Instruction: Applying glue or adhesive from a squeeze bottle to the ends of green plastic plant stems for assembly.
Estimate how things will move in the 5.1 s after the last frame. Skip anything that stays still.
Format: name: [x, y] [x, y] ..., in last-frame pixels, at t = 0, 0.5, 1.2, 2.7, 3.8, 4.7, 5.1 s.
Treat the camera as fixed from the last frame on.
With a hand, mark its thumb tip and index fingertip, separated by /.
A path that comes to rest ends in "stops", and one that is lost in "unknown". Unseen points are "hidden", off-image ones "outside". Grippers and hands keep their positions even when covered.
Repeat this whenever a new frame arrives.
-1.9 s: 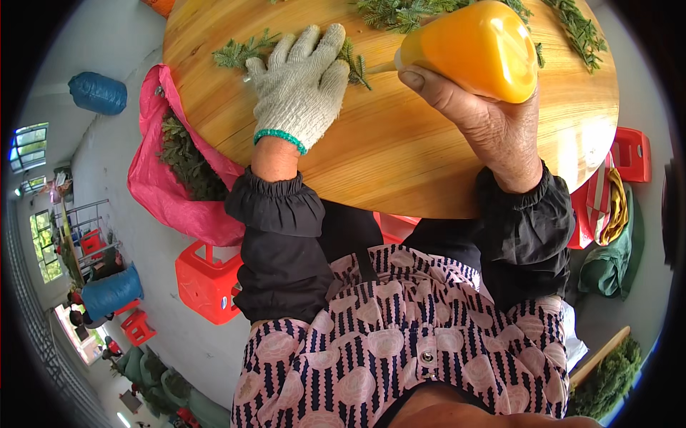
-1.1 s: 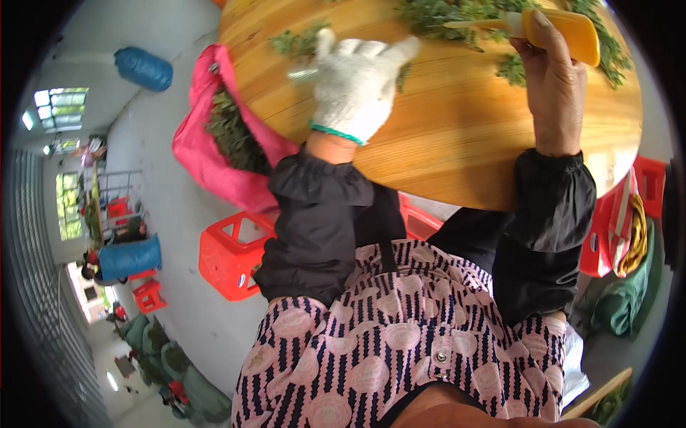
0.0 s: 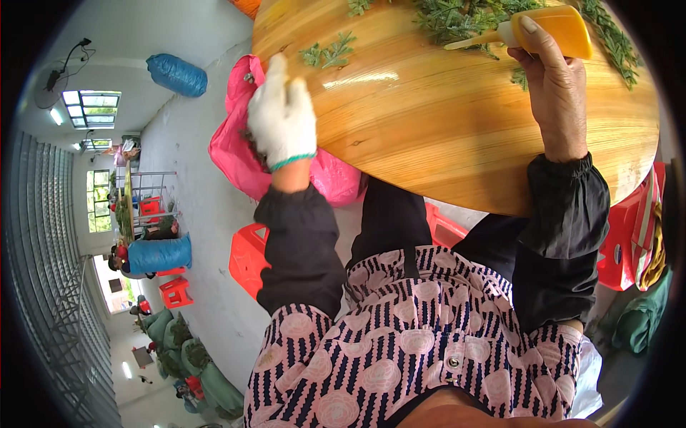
yellow squeeze glue bottle: [551, 32] [546, 34] [512, 38] [483, 54] hidden hidden [590, 94]
green plastic sprig: [339, 49] [397, 57] [408, 60] [414, 72] [411, 63] [370, 71] [376, 64]
left hand: [296, 84]/[280, 63] [392, 86]/[373, 55] [418, 75]/[404, 28] [403, 74]/[411, 44] [403, 65]/[413, 42] [365, 72]/[347, 48] [369, 84]/[356, 46]
right hand: [533, 27]/[523, 20] [522, 20]/[519, 26] [468, 48]/[478, 28] [447, 83]/[450, 47] [520, 25]/[520, 13] [550, 22]/[546, 20] [578, 88]/[577, 76]

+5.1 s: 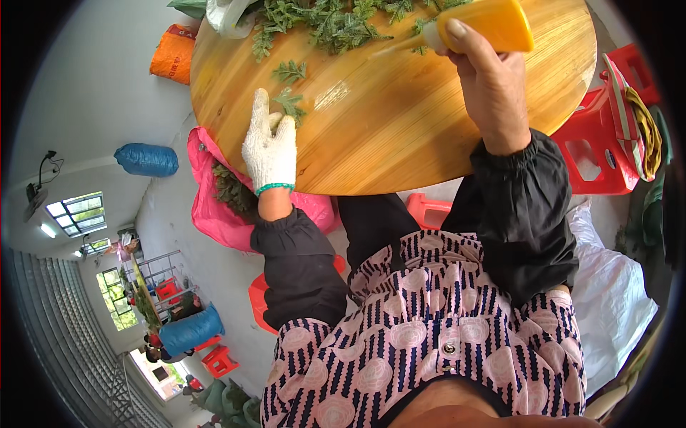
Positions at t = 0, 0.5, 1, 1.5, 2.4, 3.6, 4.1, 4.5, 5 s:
yellow squeeze glue bottle: [482, 27] [510, 71] [509, 69] [508, 66] [498, 65] [351, 46] [340, 51] [329, 54] [317, 59]
green plastic sprig: [288, 103] [307, 103] [297, 110] [298, 104] [318, 101] stops
left hand: [290, 123]/[266, 94] [275, 103]/[274, 58] [297, 122]/[283, 99] [302, 108]/[282, 85] [314, 104]/[310, 70] [335, 108]/[281, 77] [327, 107]/[275, 81] [330, 108]/[281, 82] [331, 105]/[283, 78]
right hand: [463, 29]/[461, 16] [496, 64]/[486, 58] [495, 65]/[486, 54] [494, 57]/[481, 53] [482, 59]/[473, 55] [322, 85]/[322, 60] [317, 90]/[314, 51] [307, 93]/[299, 57] [296, 92]/[284, 63]

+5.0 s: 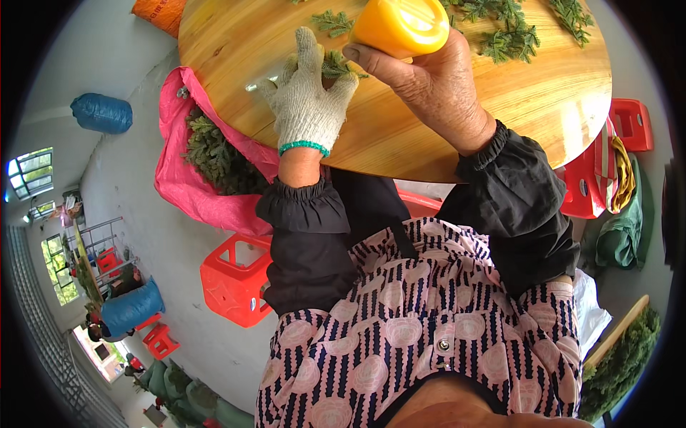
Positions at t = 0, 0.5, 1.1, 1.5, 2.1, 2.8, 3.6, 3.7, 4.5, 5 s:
yellow squeeze glue bottle: [402, 25] [415, 34] [427, 40] [440, 43] [532, 32] [562, 46] [550, 45] [546, 43] [527, 39] [536, 60]
green plastic sprig: [337, 65] [339, 65] [335, 65] [334, 63] [335, 44] hidden hidden hidden hidden hidden
green plastic sprig: hidden hidden hidden hidden hidden hidden [363, 65] [363, 65] [378, 73] [380, 70]
left hand: [347, 77]/[303, 33] [347, 76]/[305, 33] [334, 77]/[310, 35] [333, 75]/[310, 35] [329, 52]/[340, 23] [191, 125]/[175, 106] [313, 62]/[328, 22] [311, 64]/[314, 21] [343, 83]/[337, 46] [366, 70]/[368, 32]
right hand: [360, 50]/[357, 12] [365, 71]/[374, 49] [379, 73]/[389, 42] [399, 70]/[409, 32] [521, 25]/[515, 16] [561, 38]/[549, 26] [538, 32]/[533, 20] [532, 30]/[528, 19] [492, 25]/[501, 20] [519, 64]/[510, 35]

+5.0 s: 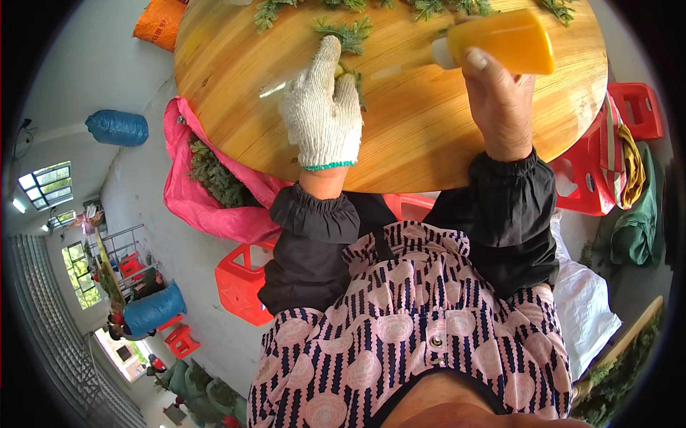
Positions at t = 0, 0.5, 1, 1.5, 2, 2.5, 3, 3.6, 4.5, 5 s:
yellow squeeze glue bottle: [498, 44] [479, 46] [487, 45] [493, 56] [459, 44] [463, 47] [461, 55] [463, 73] [478, 100] [529, 118]
green plastic sprig: [350, 79] [360, 67] [379, 60] [377, 62] [378, 60] [381, 60] [381, 62] [379, 60] [382, 58] [382, 64]
left hand: [339, 80]/[333, 44] [332, 67]/[329, 31] [362, 55]/[374, 21] [368, 67]/[355, 15] [371, 65]/[347, 11] [380, 64]/[342, 6] [375, 66]/[352, 11] [372, 69]/[355, 13] [371, 61]/[363, 16] [369, 64]/[380, 23]
right hand: [477, 52]/[467, 22] [448, 51]/[444, 35] [462, 38]/[455, 33] [449, 60]/[454, 43] [415, 59]/[435, 20] [416, 58]/[425, 37] [411, 66]/[420, 50] [413, 78]/[425, 63] [426, 99]/[445, 73] [503, 102]/[511, 91]

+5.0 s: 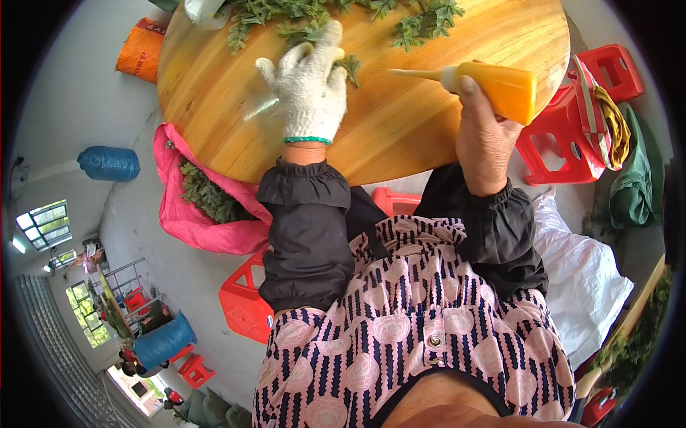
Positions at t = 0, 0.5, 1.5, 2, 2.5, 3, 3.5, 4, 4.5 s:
yellow squeeze glue bottle: [493, 90] [492, 85] [495, 85] [498, 84] [411, 81] [390, 81] [397, 92] [412, 107] [419, 126]
green plastic sprig: [347, 67] [269, 88] [232, 72] stops
green plastic sprig: [303, 32] [303, 32] [309, 67] [314, 116] [328, 107] [332, 107] [334, 106] [330, 106] [328, 107]
left hand: [337, 70]/[340, 29] [257, 93]/[245, 61] [289, 79]/[294, 40] [288, 120]/[273, 80] [327, 115]/[306, 77] [330, 112]/[312, 76] [335, 113]/[316, 78] [325, 112]/[315, 79] [325, 111]/[312, 82]
right hand: [465, 79]/[471, 68] [476, 77]/[471, 66] [478, 78]/[474, 69] [481, 76]/[476, 65] [362, 107]/[373, 64] [344, 110]/[352, 87] [348, 122]/[356, 102] [363, 129]/[373, 104] [371, 145]/[381, 120]

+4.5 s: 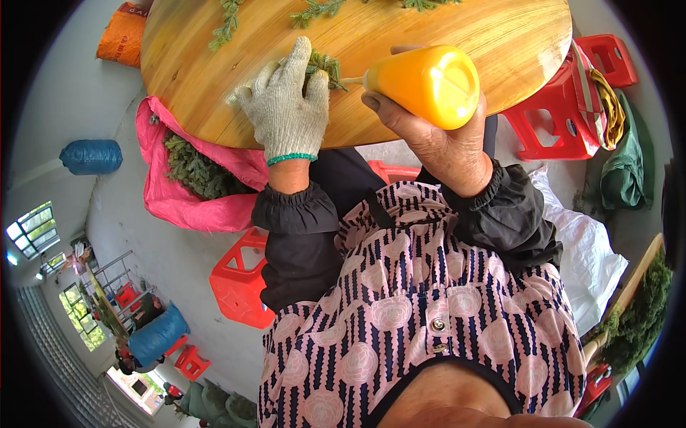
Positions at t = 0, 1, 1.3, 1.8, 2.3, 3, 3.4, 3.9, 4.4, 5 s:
yellow squeeze glue bottle: [424, 85] [507, 50] [502, 50] [502, 50] [508, 52] [428, 14] [426, 15] [437, 45] [449, 67] [523, 68]
green plastic sprig: [325, 68] [257, 57] [249, 58] [234, 59] stops
green plastic sprig: [317, 11] [317, 11] [317, 11] [337, 26] [347, 45] [343, 42] [345, 42] [344, 44] [344, 44] [351, 59]
left hand: [319, 76]/[305, 47] [246, 73]/[244, 47] [216, 53]/[215, 26] [304, 32]/[328, 11] [325, 47]/[319, 12] [338, 53]/[316, 19] [343, 54]/[326, 19] [339, 54]/[327, 23] [334, 51]/[323, 21] [349, 55]/[348, 26]
right hand: [373, 104]/[385, 78] [481, 42]/[479, 36] [485, 42]/[472, 38] [490, 43]/[474, 35] [492, 44]/[479, 35] [374, 37]/[390, 15] [377, 40]/[384, 17] [380, 60]/[400, 37] [401, 76]/[414, 55] [504, 56]/[504, 47]

